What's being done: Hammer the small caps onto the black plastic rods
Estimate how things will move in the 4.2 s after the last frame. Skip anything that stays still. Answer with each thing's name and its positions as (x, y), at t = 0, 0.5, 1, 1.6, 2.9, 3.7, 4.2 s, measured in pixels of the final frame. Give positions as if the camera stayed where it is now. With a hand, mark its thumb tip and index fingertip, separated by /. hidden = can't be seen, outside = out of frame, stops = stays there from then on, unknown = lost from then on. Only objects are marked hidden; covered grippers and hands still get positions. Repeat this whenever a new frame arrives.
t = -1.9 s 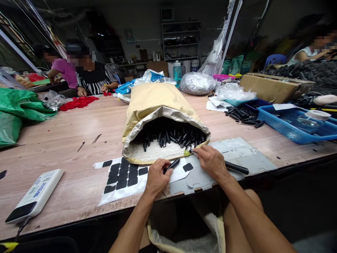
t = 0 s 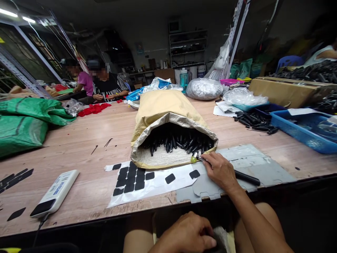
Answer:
black plastic rod: hidden hidden (173, 160) (178, 172) (176, 172) (185, 185) hidden
left hand: (216, 248)/(218, 240) (168, 139)/(165, 141) (176, 161)/(174, 160) (178, 176)/(178, 172) (176, 176)/(176, 170) (188, 190)/(188, 187) (199, 241)/(199, 225)

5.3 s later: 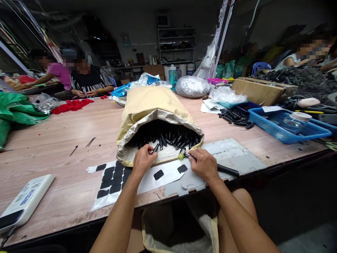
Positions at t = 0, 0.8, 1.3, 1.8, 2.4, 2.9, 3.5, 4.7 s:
small hammer with yellow-green head and black handle: (209, 164) (208, 165) (196, 178) (200, 174) (209, 163) stops
black plastic rod: (155, 150) (168, 170) (165, 169) (166, 168) (166, 168) (173, 178) hidden hidden
left hand: (155, 154)/(154, 152) (166, 173)/(167, 171) (166, 173)/(166, 172) (165, 173)/(166, 170) (162, 174)/(163, 168) (172, 186)/(171, 183) (189, 225)/(189, 216) (165, 169)/(163, 167)
right hand: (192, 157)/(189, 154) (191, 156)/(186, 151) (180, 171)/(171, 164) (184, 164)/(177, 158) (192, 156)/(189, 153) stops

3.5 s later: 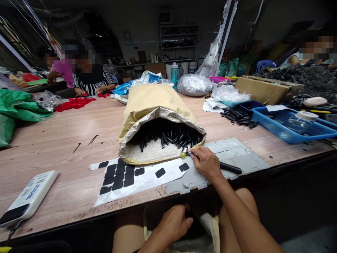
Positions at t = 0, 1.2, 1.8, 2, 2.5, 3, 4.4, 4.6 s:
small hammer with yellow-green head and black handle: (211, 162) (211, 162) (199, 172) (195, 173) (201, 172) (206, 158) stops
left hand: (190, 223)/(190, 214) (166, 167)/(165, 165) (166, 170)/(165, 166) (166, 170)/(165, 166) (166, 170)/(166, 167) (165, 170)/(166, 166) (185, 218)/(184, 209) (194, 220)/(196, 218)
right hand: (194, 155)/(191, 152) (194, 155)/(191, 152) (183, 163)/(176, 157) (180, 167)/(170, 160) (184, 161)/(176, 156) (189, 153)/(184, 150) stops

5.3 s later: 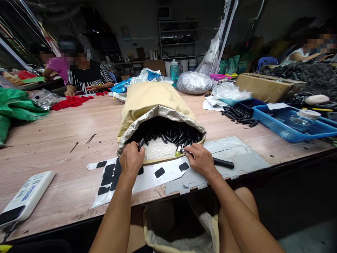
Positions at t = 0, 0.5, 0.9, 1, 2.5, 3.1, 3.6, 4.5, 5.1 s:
small hammer with yellow-green head and black handle: (205, 158) (206, 158) (198, 168) (197, 168) (205, 158) stops
black plastic rod: (140, 145) (167, 166) (167, 166) (167, 166) (165, 164) (167, 167) hidden hidden hidden
left hand: (144, 147)/(142, 147) (168, 168)/(168, 165) (167, 170)/(166, 165) (167, 170)/(166, 165) (161, 159)/(164, 171) (166, 164)/(164, 176) (186, 215)/(184, 214) (162, 141)/(166, 139) (166, 168)/(165, 166)
right hand: (188, 153)/(185, 150) (189, 153)/(184, 149) (183, 157)/(176, 152) (182, 160)/(173, 155) (187, 153)/(182, 150) stops

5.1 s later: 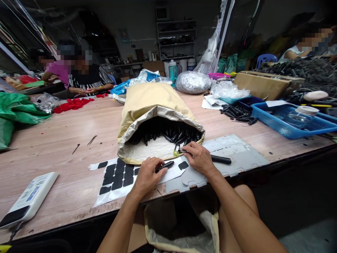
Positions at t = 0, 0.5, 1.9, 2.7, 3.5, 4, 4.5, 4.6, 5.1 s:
small hammer with yellow-green head and black handle: (203, 156) (197, 163) (202, 159) stops
right hand: (186, 153)/(182, 149) (182, 156)/(174, 152) (185, 153)/(181, 150) (186, 153)/(181, 151) (170, 166)/(171, 165) (170, 166)/(171, 165) (183, 155)/(184, 152) stops

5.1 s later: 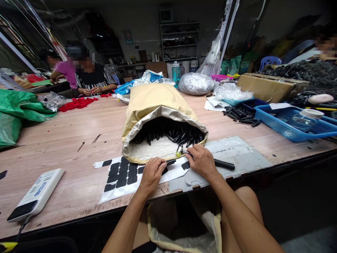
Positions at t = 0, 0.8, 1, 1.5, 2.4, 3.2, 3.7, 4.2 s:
small hammer with yellow-green head and black handle: (206, 160) (203, 175) (207, 169) (210, 164) (206, 162) stops
left hand: (166, 162)/(168, 166) (168, 167)/(169, 164) (168, 166)/(169, 164) (168, 164)/(171, 164) (170, 166)/(172, 165) (191, 229)/(192, 216) (153, 134)/(149, 136) (156, 147)/(155, 145)
right hand: (188, 154)/(188, 152) (185, 163)/(177, 156) (190, 157)/(183, 149) (192, 149)/(188, 145) (189, 153)/(184, 149) stops

